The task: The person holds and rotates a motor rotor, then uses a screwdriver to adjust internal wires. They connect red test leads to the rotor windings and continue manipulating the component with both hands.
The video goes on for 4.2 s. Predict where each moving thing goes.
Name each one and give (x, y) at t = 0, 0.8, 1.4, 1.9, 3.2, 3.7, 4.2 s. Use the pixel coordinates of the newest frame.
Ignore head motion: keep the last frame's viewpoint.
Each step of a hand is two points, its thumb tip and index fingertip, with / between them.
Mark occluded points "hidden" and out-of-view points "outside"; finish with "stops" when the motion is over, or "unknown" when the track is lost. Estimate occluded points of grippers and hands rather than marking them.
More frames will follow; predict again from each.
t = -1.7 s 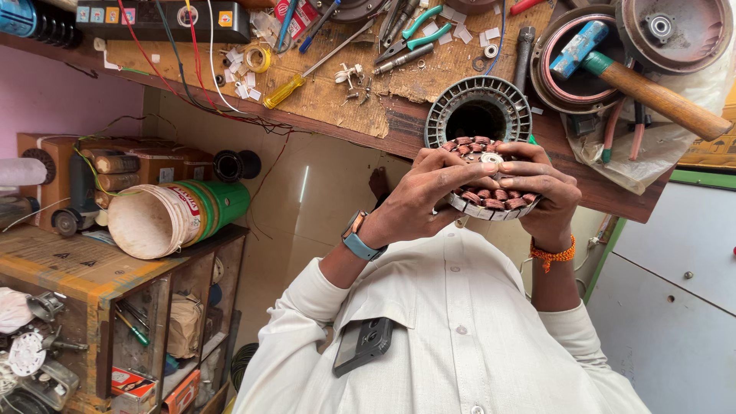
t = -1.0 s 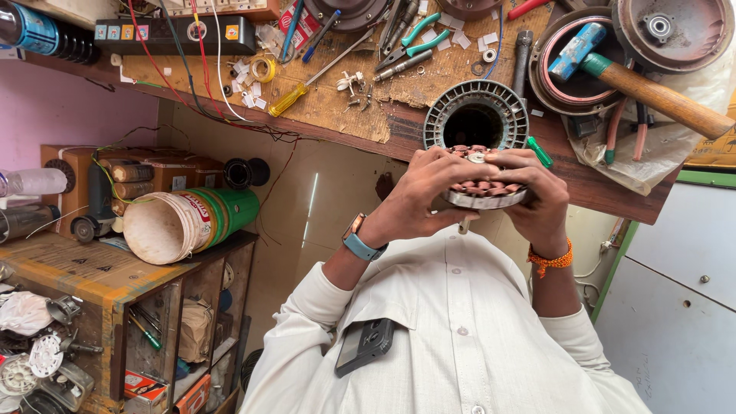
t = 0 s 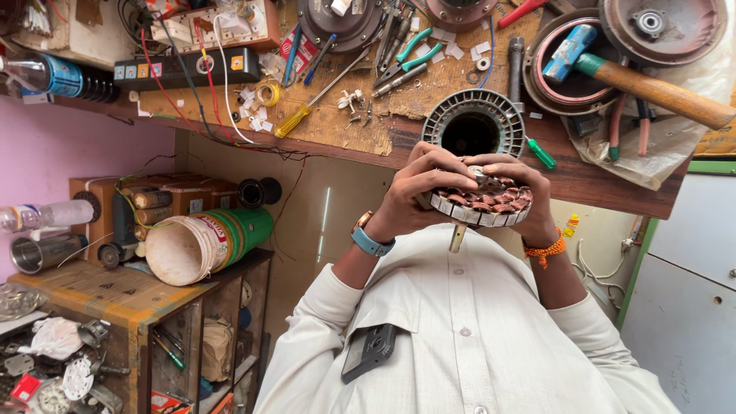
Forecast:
copper-wound motor rotor with shaft: (480, 198) (480, 184) (484, 169) (485, 161) (486, 181) (505, 192) (503, 207)
left hand: (468, 219)/(471, 185) (460, 202)/(457, 170) (466, 189)/(464, 161) (475, 184)/(476, 155) (466, 206)/(471, 179) (463, 205)/(476, 181) (465, 208)/(459, 168)
right hand: (477, 212)/(487, 170) (483, 195)/(488, 156) (499, 173)/(501, 139) (493, 170)/(499, 136) (491, 177)/(495, 138) (537, 176)/(531, 161) (530, 206)/(531, 189)

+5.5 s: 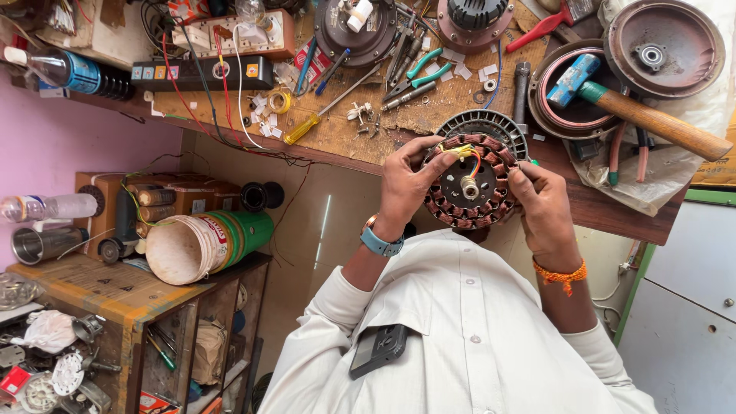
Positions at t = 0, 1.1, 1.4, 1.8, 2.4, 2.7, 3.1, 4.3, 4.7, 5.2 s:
copper-wound motor rotor with shaft: (471, 182) (475, 183) (488, 173) (484, 188) (483, 171) (484, 177) (511, 200) (505, 193) (504, 179) (482, 172)
left hand: (453, 156)/(447, 140) (405, 148)/(446, 173) (443, 206)/(431, 152) (460, 191)/(455, 154) (431, 184)/(437, 137) (434, 195)/(442, 140) (463, 228)/(484, 177) (460, 225)/(480, 182) (459, 212)/(476, 164) (417, 185)/(428, 149)
right hand: (513, 172)/(496, 170) (500, 199)/(512, 166) (537, 193)/(523, 165) (538, 168)/(501, 138) (541, 150)/(477, 145) (537, 162)/(489, 147) (533, 186)/(496, 155) (530, 155)/(498, 143) (537, 148)/(503, 142) (592, 172)/(520, 129)

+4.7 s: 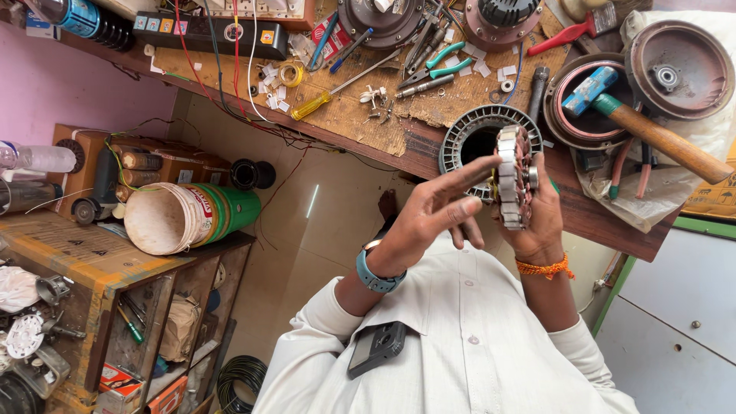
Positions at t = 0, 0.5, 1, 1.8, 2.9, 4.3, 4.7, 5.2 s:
copper-wound motor rotor with shaft: (514, 178) (496, 168) (491, 176) (479, 187) (485, 190) (518, 222) (520, 221) (523, 231)
left hand: (473, 203)/(493, 158) (430, 173)/(442, 140) (459, 195)/(451, 134) (483, 198)/(475, 137) (472, 211)/(440, 115) (506, 224)/(516, 178) (507, 233)/(519, 166) (512, 240)/(530, 204)
right hand: (545, 153)/(513, 144) (611, 176)/(537, 130) (550, 174)/(530, 139) (612, 206)/(596, 171) (535, 177)/(526, 160) (586, 188)/(578, 158) (600, 195)/(592, 166) (558, 177)/(544, 151)

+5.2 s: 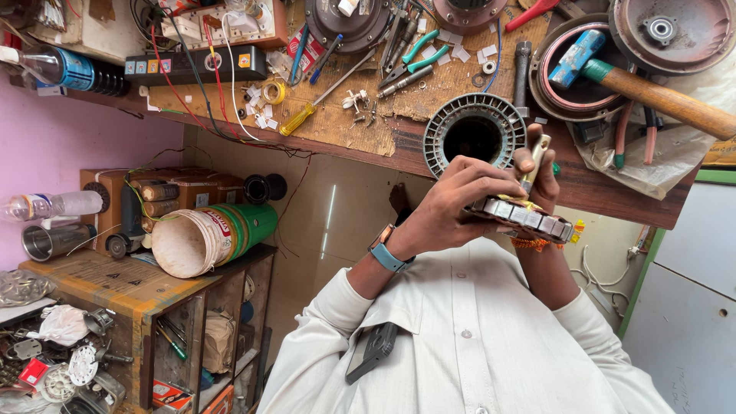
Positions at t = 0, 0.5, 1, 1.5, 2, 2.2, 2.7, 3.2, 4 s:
copper-wound motor rotor with shaft: (521, 217) (518, 222) (522, 227) (528, 233) (527, 239) (525, 228) (498, 199) (491, 194) (492, 186)
left hand: (507, 230)/(518, 192) (516, 247)/(527, 206) (521, 253)/(536, 215) (503, 246)/(519, 200) (501, 245)/(515, 202) (494, 232)/(508, 176) (449, 177)/(464, 148) (471, 204)/(460, 127) (455, 192)/(480, 146)
right hand: (555, 155)/(535, 129) (523, 155)/(500, 141) (554, 163)/(523, 142) (594, 180)/(567, 148) (610, 198)/(593, 164) (612, 197)/(597, 162) (571, 186)/(560, 156) (576, 216)/(558, 158) (499, 185)/(511, 165)

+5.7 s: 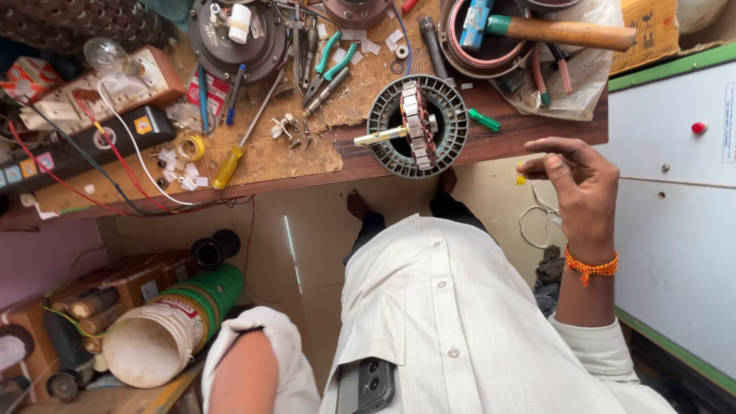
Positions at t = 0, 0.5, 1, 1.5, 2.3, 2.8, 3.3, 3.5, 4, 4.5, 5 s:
copper-wound motor rotor with shaft: (417, 125) (417, 125) (417, 125) (420, 131) (422, 130) (433, 130) (435, 127) (437, 126) (432, 134) (436, 125) (434, 126)
right hand: (547, 154)/(536, 144) (540, 126)/(530, 118) (540, 118)/(532, 116) (551, 126)/(542, 122) (532, 124)/(525, 122) (522, 126)/(517, 123) stops

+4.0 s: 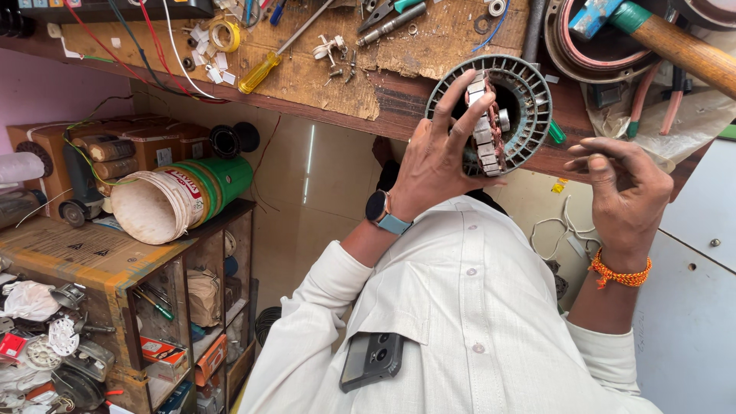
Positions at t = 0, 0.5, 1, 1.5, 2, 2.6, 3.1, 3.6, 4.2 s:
copper-wound motor rotor with shaft: (484, 124) (494, 115) (491, 115) (497, 121) (498, 114) (496, 116) (481, 121) (485, 126) (489, 117)
left hand: (503, 190)/(491, 93) (508, 169)/(486, 52) (506, 172)/(479, 51) (504, 176)/(493, 73) (514, 163)/(484, 50) (511, 166)/(482, 52) (492, 175)/(469, 57) (492, 183)/(482, 86) (499, 167)/(476, 54)

